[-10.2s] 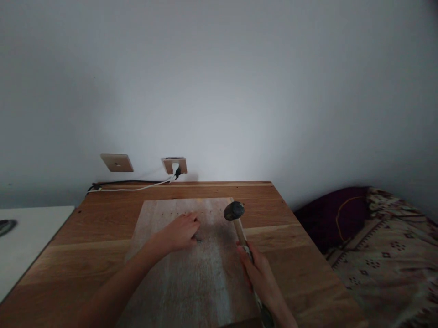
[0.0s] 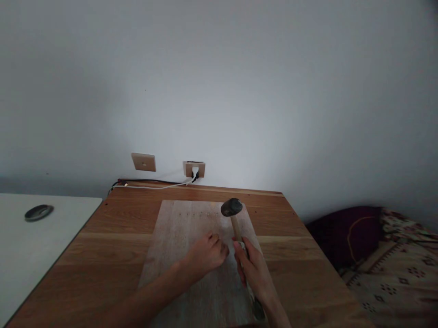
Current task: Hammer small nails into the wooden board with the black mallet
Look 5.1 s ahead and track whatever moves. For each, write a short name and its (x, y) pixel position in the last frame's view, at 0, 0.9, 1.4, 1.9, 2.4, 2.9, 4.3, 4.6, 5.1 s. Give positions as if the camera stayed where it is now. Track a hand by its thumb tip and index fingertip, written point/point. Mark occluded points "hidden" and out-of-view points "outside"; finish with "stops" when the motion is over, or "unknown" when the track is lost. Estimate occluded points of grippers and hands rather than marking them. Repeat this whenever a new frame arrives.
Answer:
black mallet with wooden handle: (239, 238) (215, 234) (212, 232) (209, 233) (219, 234) (226, 238) (202, 234) (231, 242) (250, 246)
left hand: (222, 251)/(223, 253) (192, 215)/(197, 204) (193, 215)/(198, 206) (191, 216)/(197, 206) (198, 235)/(204, 230) (193, 220)/(198, 220) (184, 216)/(190, 204) (203, 227)/(209, 222) (215, 244)/(217, 243)
right hand: (234, 240)/(232, 245) (210, 237)/(208, 241) (208, 236)/(206, 240) (206, 238)/(205, 242) (215, 237)/(212, 240) (223, 242)/(220, 244) (197, 239)/(197, 245) (227, 247)/(224, 246) (245, 250)/(240, 247)

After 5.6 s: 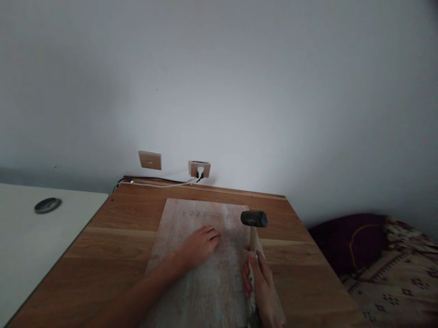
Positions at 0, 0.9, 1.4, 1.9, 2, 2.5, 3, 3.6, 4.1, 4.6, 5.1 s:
black mallet with wooden handle: (253, 248) (253, 248) (252, 248) (251, 249) (246, 248) (198, 232) (196, 235) (231, 262) (220, 257) (281, 257) (289, 257)
pale wooden board: (207, 254) (207, 254) (207, 254) (207, 254) (207, 254) (207, 254) (207, 254) (207, 254) (209, 253) (257, 254) (262, 255)
left hand: (218, 243)/(220, 243) (196, 219)/(202, 220) (184, 213)/(188, 214) (184, 212)/(187, 209) (184, 213)/(187, 209) (183, 214)/(186, 206) (180, 214)/(187, 203) (191, 206)/(190, 196) (158, 264)/(164, 250) (221, 275)/(231, 261) (238, 284)/(245, 265)
right hand: (250, 252)/(244, 249) (249, 252)/(243, 250) (250, 252)/(243, 250) (248, 253)/(242, 251) (243, 251)/(237, 250) (192, 235)/(192, 241) (190, 237)/(192, 246) (226, 260)/(222, 275) (241, 271)/(236, 260) (302, 270)/(298, 259) (324, 281)/(321, 269)

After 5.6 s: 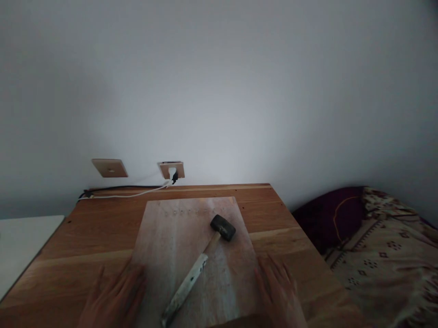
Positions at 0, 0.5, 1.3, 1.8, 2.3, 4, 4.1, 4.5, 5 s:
black mallet with wooden handle: (205, 253) (195, 255) stops
pale wooden board: (193, 253) (180, 258) (180, 258) (180, 258) (180, 258) (180, 258) (180, 258) (180, 258) (184, 253)
bunch of small nails: (186, 212) (186, 212) (186, 212) (186, 212) hidden hidden (173, 231) (179, 233) (187, 235)
left hand: (128, 302)/(149, 288) (155, 216)/(160, 210) (164, 215)/(162, 214) (165, 197)/(164, 207) (172, 213)/(172, 215) unknown
right hand: (258, 276)/(255, 263) (213, 209)/(212, 211) (199, 207)/(202, 204) (197, 201)/(202, 211) (191, 198)/(195, 206) (166, 219)/(165, 220) (166, 219)/(161, 215) (198, 219)/(194, 214) (238, 261)/(239, 247)

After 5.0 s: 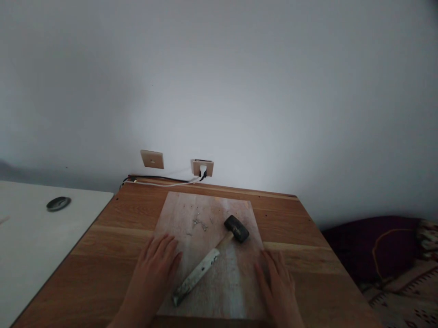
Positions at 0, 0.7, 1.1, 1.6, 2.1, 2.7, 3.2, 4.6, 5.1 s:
black mallet with wooden handle: (218, 249) (160, 242) (171, 245) (231, 264) (231, 258) (179, 251) (145, 254) (168, 235) (168, 237)
pale wooden board: (209, 244) (161, 243) (170, 246) (217, 260) stops
left hand: (177, 254)/(181, 244) (99, 260)/(103, 247) (104, 266)/(118, 255) (167, 264)/(172, 255) (217, 307)/(219, 275) (171, 281)/(174, 272) (138, 280)/(134, 295) (159, 253)/(160, 260) (159, 255)/(160, 264)
right hand: (259, 266)/(260, 253) (206, 262)/(207, 242) (216, 261)/(216, 249) (237, 273)/(237, 256) (238, 274)/(232, 257) (235, 243)/(231, 240) (218, 222)/(212, 224) (214, 224)/(208, 223) (208, 216)/(203, 216)

